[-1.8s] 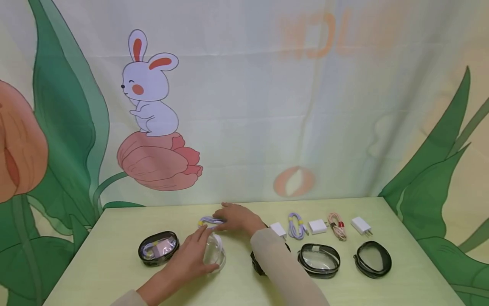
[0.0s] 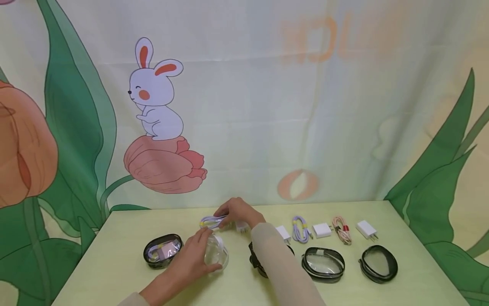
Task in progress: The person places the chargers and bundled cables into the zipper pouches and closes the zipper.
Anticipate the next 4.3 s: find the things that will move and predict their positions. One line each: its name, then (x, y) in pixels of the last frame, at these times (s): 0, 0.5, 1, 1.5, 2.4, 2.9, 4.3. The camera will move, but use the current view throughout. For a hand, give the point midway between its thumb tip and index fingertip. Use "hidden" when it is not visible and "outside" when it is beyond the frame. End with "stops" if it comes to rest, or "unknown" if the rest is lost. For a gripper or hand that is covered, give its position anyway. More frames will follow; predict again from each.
clear zipper pouch with white trim: (215, 255) (214, 251) (213, 247) (211, 248) (209, 247) stops
coiled lavender cable with yellow ties: (212, 223) (214, 223) (217, 232) (214, 241) (208, 246) stops
left hand: (215, 237) (214, 233) (213, 232) (211, 233) (208, 233) stops
right hand: (215, 214) (216, 216) (219, 223) (215, 233) (212, 234) (212, 237) (210, 239)

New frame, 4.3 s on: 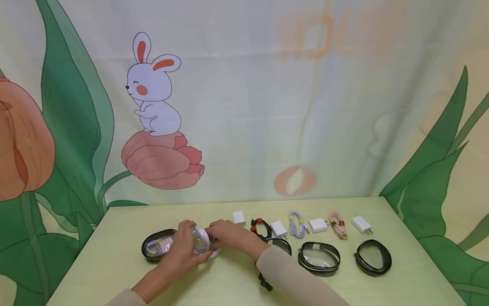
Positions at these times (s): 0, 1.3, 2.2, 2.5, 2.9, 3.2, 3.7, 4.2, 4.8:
white charger: (238, 218) (231, 218) (231, 218) (231, 217) (232, 217) (232, 217) (231, 213) (226, 217) (211, 235)
right hand: (208, 235) (225, 213) (227, 210) (227, 211) (228, 214) (228, 213) (226, 208) (221, 211) (213, 233)

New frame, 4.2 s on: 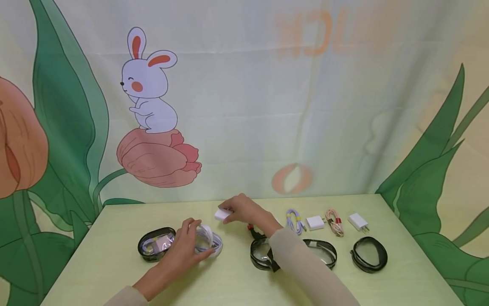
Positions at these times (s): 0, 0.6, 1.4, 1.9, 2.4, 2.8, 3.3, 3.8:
white charger: (223, 215) (208, 234) (204, 238) (204, 240) (207, 242) (208, 239) (211, 234) hidden
left hand: (206, 225) (206, 223) (206, 222) (208, 223) (214, 233) (214, 234) (206, 238) (215, 222)
right hand: (218, 210) (210, 231) (208, 231) (209, 230) (220, 214) stops

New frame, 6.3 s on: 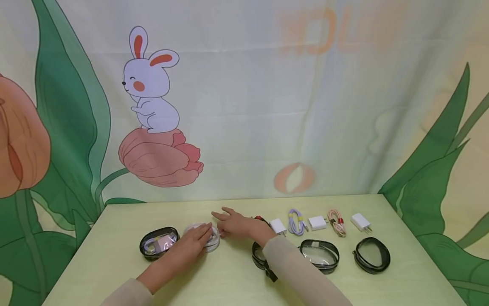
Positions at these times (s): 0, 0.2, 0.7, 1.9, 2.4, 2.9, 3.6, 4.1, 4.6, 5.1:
right hand: (220, 226) (220, 227) (220, 230) (220, 230) (222, 227) (221, 232) (217, 223) (220, 231) (219, 239) (217, 226)

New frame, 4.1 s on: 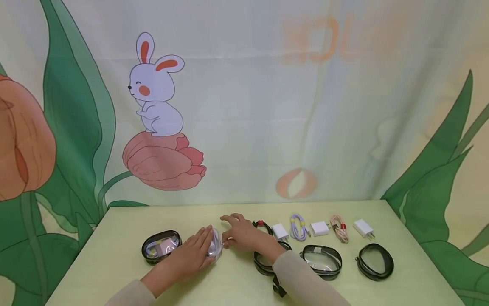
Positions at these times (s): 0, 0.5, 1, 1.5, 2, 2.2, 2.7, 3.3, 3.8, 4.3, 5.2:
clear zipper pouch with white trim: (209, 244) (209, 245) (207, 247) (209, 245) (208, 244) (206, 242) (205, 240) (202, 240) (203, 241) (199, 244) (197, 245)
left hand: (212, 235) (210, 236) (206, 238) (207, 234) (205, 234) (208, 233) (210, 231) (206, 229) (206, 229) (207, 234) (241, 245)
right hand: (222, 235) (221, 243) (219, 229) (225, 231) (222, 234) (221, 226) (224, 232) (213, 240) (213, 241) (221, 236) (267, 224)

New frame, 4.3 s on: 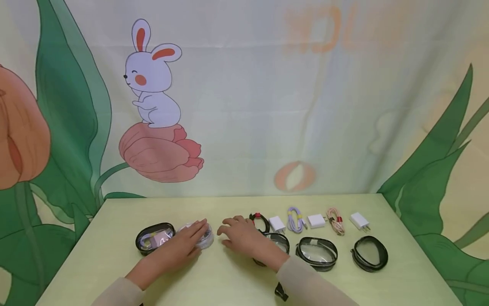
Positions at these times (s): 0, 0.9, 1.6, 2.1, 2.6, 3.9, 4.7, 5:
clear zipper pouch with black trim: (270, 249) (270, 249) (270, 249) (265, 251) (261, 252) (258, 255) (246, 251) (246, 250)
left hand: (204, 227) (239, 237) (255, 239) (254, 245) (257, 246) (262, 245) (247, 236) (245, 234)
right hand: (219, 229) (264, 217) (268, 217) (267, 217) (269, 216) (268, 217) (257, 214) (251, 213)

